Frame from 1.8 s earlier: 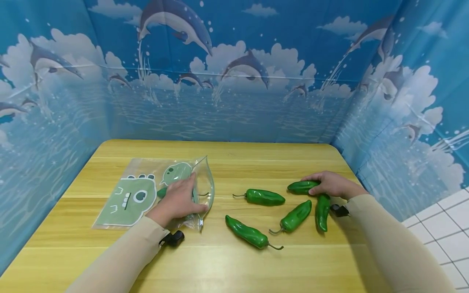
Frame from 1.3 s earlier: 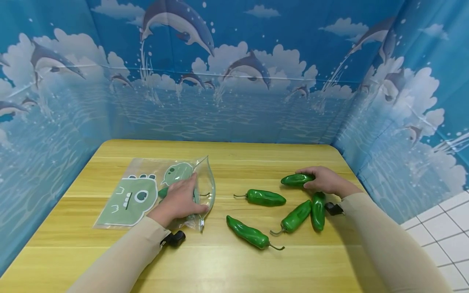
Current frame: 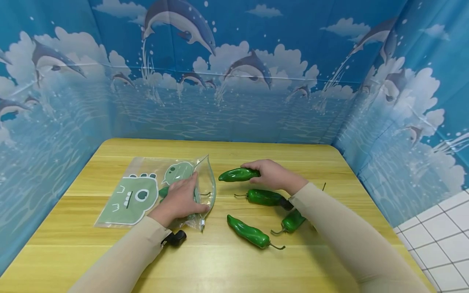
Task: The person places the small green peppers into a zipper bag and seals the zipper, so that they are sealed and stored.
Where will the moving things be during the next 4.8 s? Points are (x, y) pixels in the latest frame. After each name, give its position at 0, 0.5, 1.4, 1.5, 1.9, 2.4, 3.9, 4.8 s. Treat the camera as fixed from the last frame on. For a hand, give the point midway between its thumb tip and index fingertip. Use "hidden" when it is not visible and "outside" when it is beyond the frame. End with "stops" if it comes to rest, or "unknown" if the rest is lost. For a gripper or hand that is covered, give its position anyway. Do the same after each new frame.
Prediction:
small green pepper: (239, 175) (221, 178) (213, 181) (211, 182) (207, 185) (204, 185) stops
right hand: (252, 174) (235, 177) (225, 181) (224, 182) (220, 184) (217, 183) (219, 184) (213, 186)

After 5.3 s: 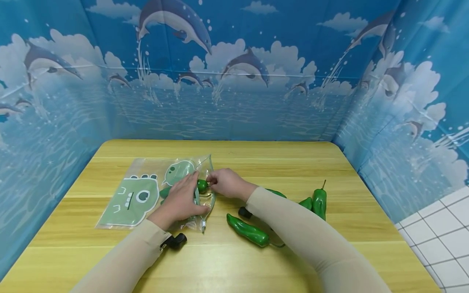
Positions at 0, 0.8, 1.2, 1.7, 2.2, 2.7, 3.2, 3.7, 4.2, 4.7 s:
right hand: (215, 186) (218, 189) (216, 187) (216, 186) (215, 184) (213, 184) (215, 182) (235, 173) (257, 177) (268, 184)

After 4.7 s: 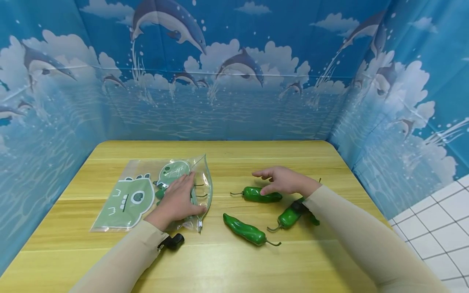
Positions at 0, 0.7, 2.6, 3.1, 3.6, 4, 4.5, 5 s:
small green pepper: (261, 195) (258, 193) (259, 195) (259, 195) (258, 190) (253, 186) (241, 178) (223, 174)
right hand: (263, 183) (268, 193) (270, 196) (269, 196) (268, 190) (265, 185) (253, 178) (236, 175)

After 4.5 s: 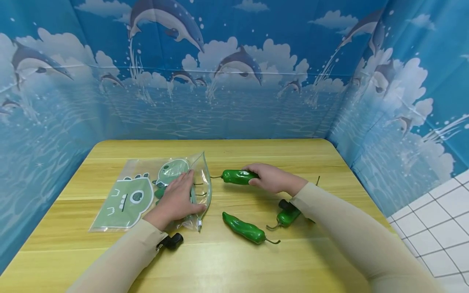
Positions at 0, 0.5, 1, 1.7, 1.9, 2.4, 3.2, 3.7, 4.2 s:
small green pepper: (240, 177) (223, 174) (216, 175) (210, 177) (210, 177) (208, 179) (204, 183) stops
right hand: (252, 177) (235, 174) (228, 174) (220, 177) (219, 177) (217, 178) (216, 182) stops

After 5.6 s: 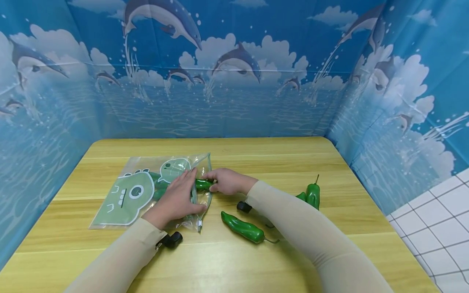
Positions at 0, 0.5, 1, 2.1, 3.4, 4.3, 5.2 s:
right hand: (212, 183) (216, 186) (214, 184) (211, 187) (209, 187) (240, 172) (288, 179)

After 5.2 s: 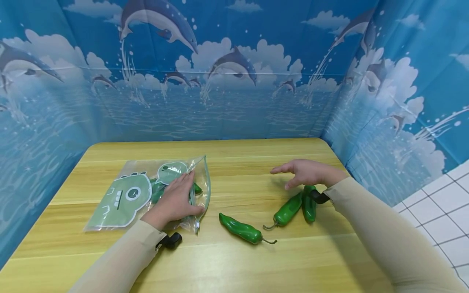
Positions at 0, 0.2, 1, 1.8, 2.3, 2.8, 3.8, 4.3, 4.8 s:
small green pepper: (309, 203) (309, 203) (311, 204) (311, 203) (311, 201) (310, 196) stops
right hand: (284, 180) (292, 182) (305, 195) (311, 197) (315, 195) stops

